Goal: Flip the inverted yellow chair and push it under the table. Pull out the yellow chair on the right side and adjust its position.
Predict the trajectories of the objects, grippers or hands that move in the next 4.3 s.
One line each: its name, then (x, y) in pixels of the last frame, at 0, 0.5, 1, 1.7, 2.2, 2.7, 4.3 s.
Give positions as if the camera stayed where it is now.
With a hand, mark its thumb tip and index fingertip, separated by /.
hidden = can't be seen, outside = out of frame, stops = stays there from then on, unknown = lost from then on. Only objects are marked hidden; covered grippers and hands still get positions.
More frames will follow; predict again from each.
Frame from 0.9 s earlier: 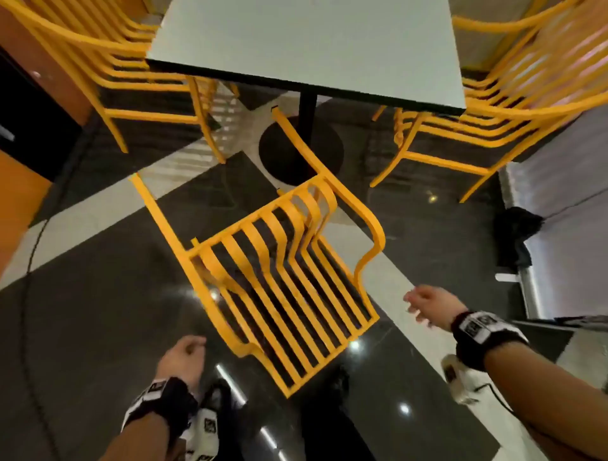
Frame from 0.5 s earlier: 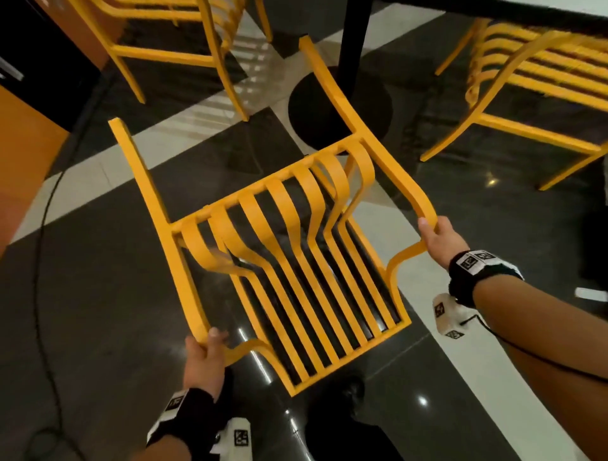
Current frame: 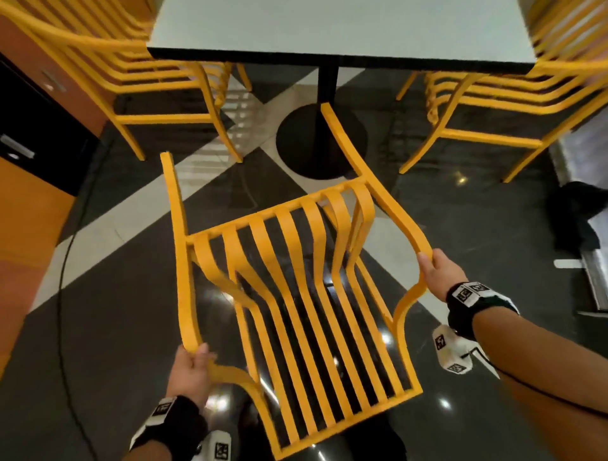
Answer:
yellow slatted armchair: (295, 297) (270, 336) (276, 306) (276, 273) (291, 184) (303, 140) (309, 172)
left hand: (203, 343)/(206, 349) (142, 245)/(150, 235) outside/(126, 458) (127, 368)/(121, 379) (174, 237)/(177, 230) (206, 169)/(210, 165) unknown
right hand: (419, 253)/(425, 267) (438, 248)/(449, 280) (433, 203)/(442, 184) (430, 411)/(436, 422) (448, 249)/(438, 248) (423, 188)/(428, 192) unknown

